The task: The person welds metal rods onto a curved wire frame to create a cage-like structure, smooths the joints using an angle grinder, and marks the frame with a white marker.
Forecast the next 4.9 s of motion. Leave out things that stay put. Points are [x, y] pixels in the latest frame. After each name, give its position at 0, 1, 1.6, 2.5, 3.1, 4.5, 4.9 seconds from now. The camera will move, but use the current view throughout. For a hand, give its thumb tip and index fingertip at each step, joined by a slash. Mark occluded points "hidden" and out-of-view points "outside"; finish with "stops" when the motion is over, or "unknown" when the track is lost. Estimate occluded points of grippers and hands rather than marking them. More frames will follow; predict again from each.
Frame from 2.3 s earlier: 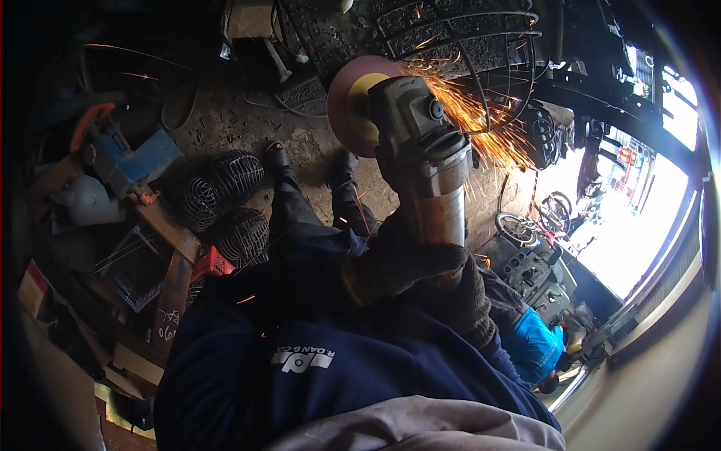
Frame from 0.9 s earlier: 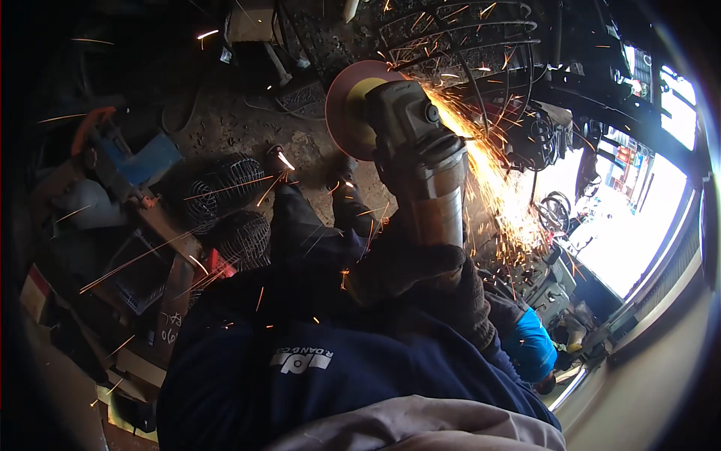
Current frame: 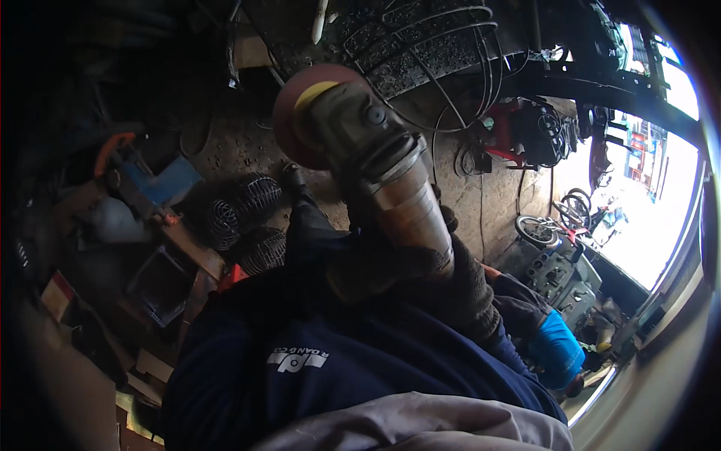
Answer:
large orange angle grinder with red disc: [377, 163] [572, 87] [531, 29] [512, 18] [524, 25] [522, 7] [522, 7]
left hand: [435, 266]/[431, 188] [575, 136]/[563, 105] [451, 199]/[423, 172] [390, 210]/[370, 200] [618, 208]/[621, 190] [631, 265]/[638, 239] outside
right hand: [410, 275]/[427, 225] [519, 163]/[516, 140] [525, 85]/[515, 76] [515, 69]/[500, 66] [531, 76]/[543, 55] [510, 81]/[515, 64] [530, 85]/[552, 74]

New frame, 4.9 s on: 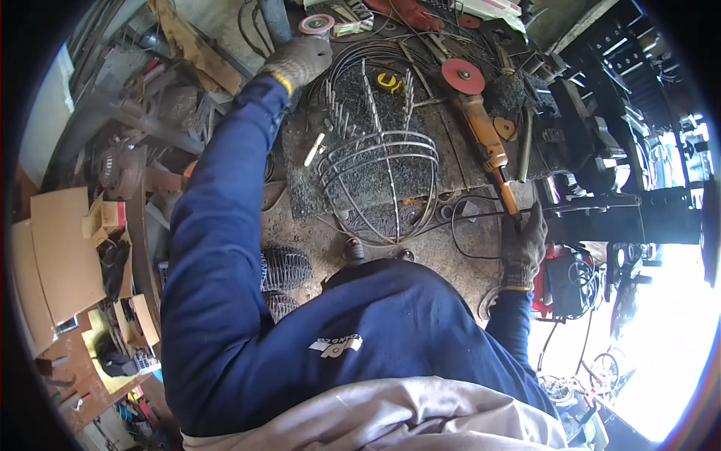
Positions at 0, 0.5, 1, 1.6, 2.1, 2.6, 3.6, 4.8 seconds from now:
left hand: [332, 57]/[327, 54] [337, 55]/[335, 55] [357, 44]/[354, 45] [300, 90]/[293, 95] [329, 206]/[322, 194] [326, 222]/[317, 206] [323, 204]/[316, 197] [322, 206]/[315, 197]
right hand: [510, 218]/[538, 205] [477, 295]/[502, 285] [475, 292]/[496, 282] [472, 223]/[486, 201] [437, 185]/[434, 167] [439, 177]/[436, 164] [443, 179]/[442, 169] [448, 180]/[449, 167]

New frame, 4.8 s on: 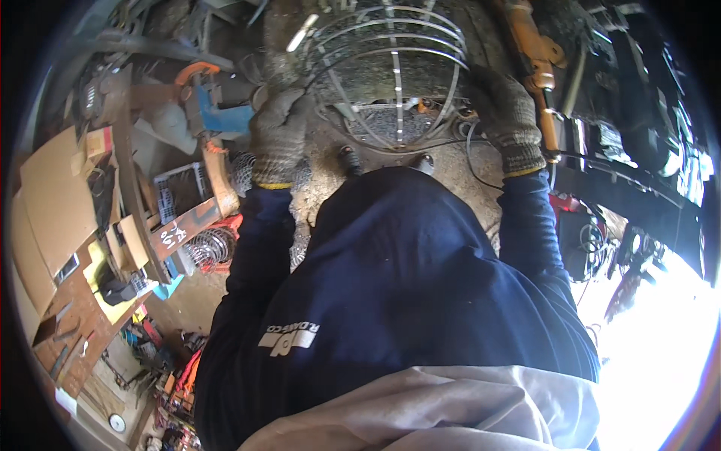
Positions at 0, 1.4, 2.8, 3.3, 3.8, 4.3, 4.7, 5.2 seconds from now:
white marker stick: [302, 33] [302, 33] [302, 33] [303, 29] [259, 68] [279, 85] [290, 93] [295, 99]
left hand: [307, 101]/[300, 90] [310, 99]/[306, 87] [280, 62]/[272, 50] [297, 40]/[290, 25] [277, 77]/[283, 60] [296, 100]/[302, 85] [304, 107]/[311, 92] [307, 113]/[314, 95]
right hand: [474, 87]/[477, 72] [477, 65]/[482, 53] [483, 67]/[484, 54] [480, 72]/[483, 61] [489, 67]/[491, 54] [487, 68]/[489, 56] stops

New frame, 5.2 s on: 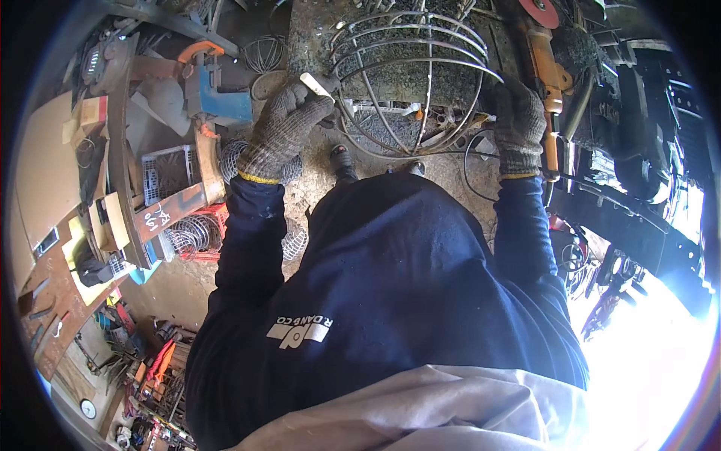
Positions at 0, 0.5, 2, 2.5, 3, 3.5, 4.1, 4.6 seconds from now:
white marker stick: [317, 87] [313, 89] [315, 95] [313, 95] [308, 95] [307, 69] [398, 14] [402, 24]
left hand: [325, 103]/[333, 86] [323, 104]/[328, 89] [323, 110]/[325, 97] [319, 112]/[320, 98] [317, 111]/[318, 94] [331, 85]/[327, 57] [412, 46]/[414, 23] [412, 48]/[415, 27]
right hand: [500, 89]/[501, 77] [498, 90]/[501, 78] [492, 89]/[496, 79] [485, 90]/[490, 81] [483, 89]/[486, 79] stops

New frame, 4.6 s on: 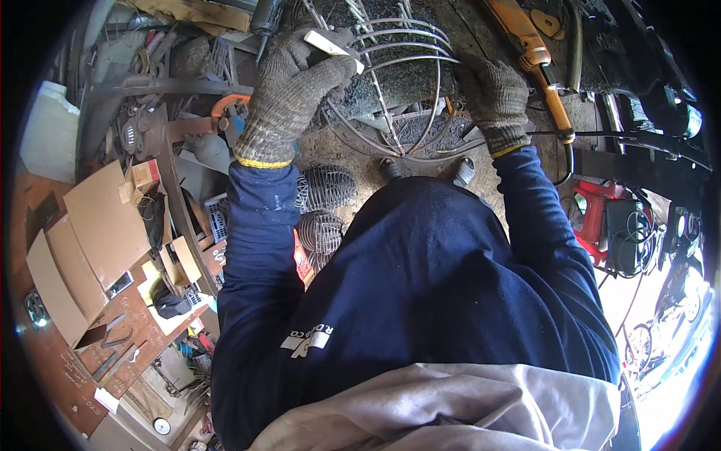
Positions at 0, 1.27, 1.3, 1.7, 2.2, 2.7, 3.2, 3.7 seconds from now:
white marker stick: [332, 50] [280, 33] [273, 33] [291, 35] [300, 45] stops
curved metal rod: [385, 62] [383, 62] [380, 63] [384, 68] [385, 69] [383, 71] [376, 61] [368, 61]
left hand: [349, 66]/[349, 44] [307, 37]/[301, 31] [296, 35]/[290, 31] [301, 47]/[286, 35] [304, 104]/[297, 87] [329, 122]/[315, 106] [308, 111]/[297, 107] [297, 113]/[284, 107]
right hand: [459, 68]/[461, 55] [459, 69]/[462, 56] [459, 69]/[462, 56] [465, 68]/[467, 57] [462, 70]/[465, 59] [465, 71]/[468, 56] [491, 82]/[496, 67] [466, 85]/[469, 70]

